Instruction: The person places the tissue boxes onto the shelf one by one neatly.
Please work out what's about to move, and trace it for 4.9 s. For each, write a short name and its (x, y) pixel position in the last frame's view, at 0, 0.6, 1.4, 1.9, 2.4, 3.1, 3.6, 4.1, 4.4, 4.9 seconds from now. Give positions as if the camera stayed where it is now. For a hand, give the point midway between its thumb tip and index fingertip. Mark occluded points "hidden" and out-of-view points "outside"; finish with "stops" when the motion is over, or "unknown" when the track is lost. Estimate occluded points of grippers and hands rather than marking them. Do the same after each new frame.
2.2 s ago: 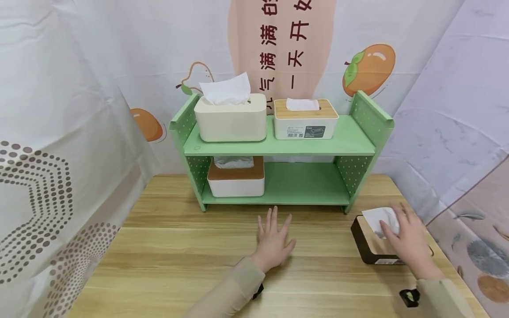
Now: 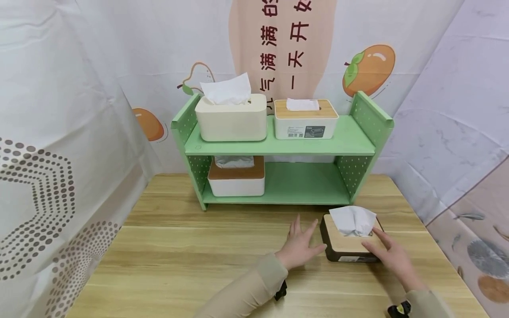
dark brown tissue box with wooden lid: (353, 237) (325, 234) (317, 235) (314, 225) (306, 207) (304, 198) (304, 193) (305, 193) (305, 193) (305, 189)
left hand: (321, 234) (317, 239) (307, 239) (301, 231) (293, 212) (292, 202) (292, 196) (289, 208) (293, 226) unknown
right hand: (370, 237) (340, 235) (331, 241) (327, 233) (320, 214) (319, 204) (319, 197) (328, 208) (322, 221) (317, 220)

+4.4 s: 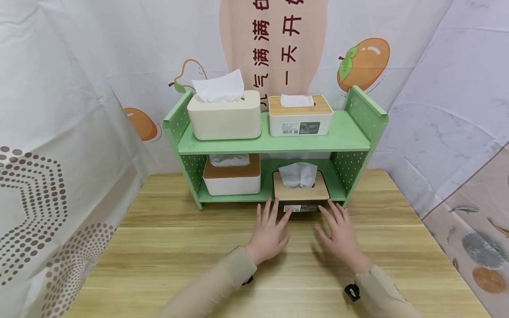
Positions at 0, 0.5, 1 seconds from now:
dark brown tissue box with wooden lid: (301, 190) (301, 186) (300, 177)
right hand: (318, 218) (313, 217) (311, 208)

